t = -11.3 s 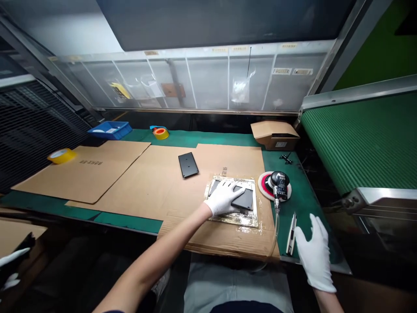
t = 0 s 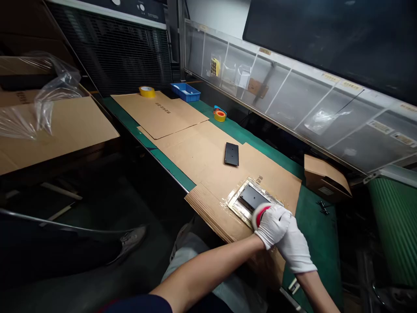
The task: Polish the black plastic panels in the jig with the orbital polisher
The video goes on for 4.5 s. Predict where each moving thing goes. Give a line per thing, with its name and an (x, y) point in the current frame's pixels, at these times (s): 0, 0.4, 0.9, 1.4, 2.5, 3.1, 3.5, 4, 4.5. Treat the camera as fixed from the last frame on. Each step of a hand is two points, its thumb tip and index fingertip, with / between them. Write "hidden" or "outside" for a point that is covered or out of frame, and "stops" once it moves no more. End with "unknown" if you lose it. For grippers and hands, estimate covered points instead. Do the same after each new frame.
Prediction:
orbital polisher with red and white pad: (268, 222) (257, 206) (254, 203) (273, 219) (254, 195) (260, 198) (263, 210) (274, 202) (269, 203)
left hand: (287, 212)/(294, 218) (256, 191)/(264, 194) (255, 190)/(262, 194) (288, 211)/(295, 217) (247, 179)/(253, 182) (255, 184)/(260, 187) (258, 188)/(264, 191) (262, 185)/(264, 190) (259, 182)/(260, 183)
right hand: (279, 226)/(282, 218) (256, 202)/(254, 194) (253, 201)/(252, 192) (281, 225)/(281, 219) (246, 190)/(242, 182) (250, 196)/(247, 186) (252, 203)/(250, 190) (253, 202)/(254, 187) (250, 195)/(250, 184)

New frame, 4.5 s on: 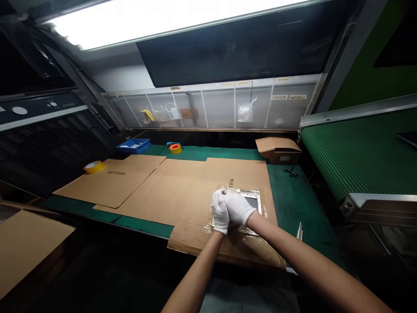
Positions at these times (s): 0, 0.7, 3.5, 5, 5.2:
orbital polisher with red and white pad: (227, 208) (253, 213) (277, 199) stops
black plastic panel: (409, 138) (409, 138) hidden (229, 279) (239, 307)
slim utility knife: (299, 237) (299, 237) (299, 237) (264, 237) (250, 235)
left hand: (220, 192)/(225, 190) (248, 197)/(252, 192) (201, 210)/(207, 200) (222, 263)/(231, 257) (235, 265)/(247, 269)
right hand: (222, 206)/(220, 196) (248, 206)/(245, 199) unknown

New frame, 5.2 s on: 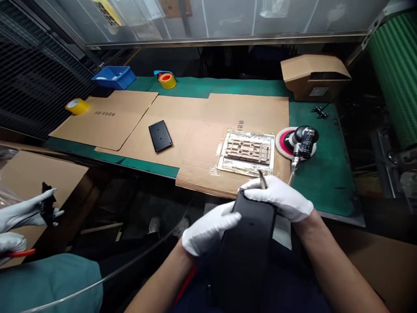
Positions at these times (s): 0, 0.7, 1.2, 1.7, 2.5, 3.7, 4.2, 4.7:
black plastic panel: (246, 248) (219, 262) (221, 263) (221, 264) (219, 270) (217, 268) (213, 231) (229, 269)
slim utility knife: (263, 182) (254, 241) (250, 261) (248, 260) (244, 263) (243, 273) (266, 237) (278, 219)
left hand: (243, 210)/(254, 212) (219, 227)/(222, 222) (218, 227)/(218, 228) (218, 226)/(221, 224) (215, 228)/(212, 235) (214, 227)/(213, 238) (207, 221)/(203, 215) (203, 255)/(202, 263)
right hand: (245, 191)/(248, 199) (254, 254)/(247, 231) (252, 269)/(240, 246) (250, 268)/(240, 245) (247, 272)/(236, 250) (242, 277)/(231, 263) (255, 225)/(246, 225) (260, 213)/(250, 205)

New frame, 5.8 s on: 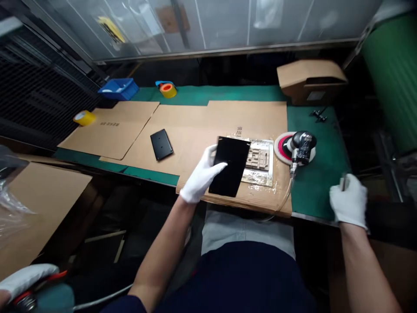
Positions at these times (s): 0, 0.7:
black plastic panel: (229, 166) (250, 156)
left hand: (232, 165)/(228, 149) (249, 172)/(259, 150)

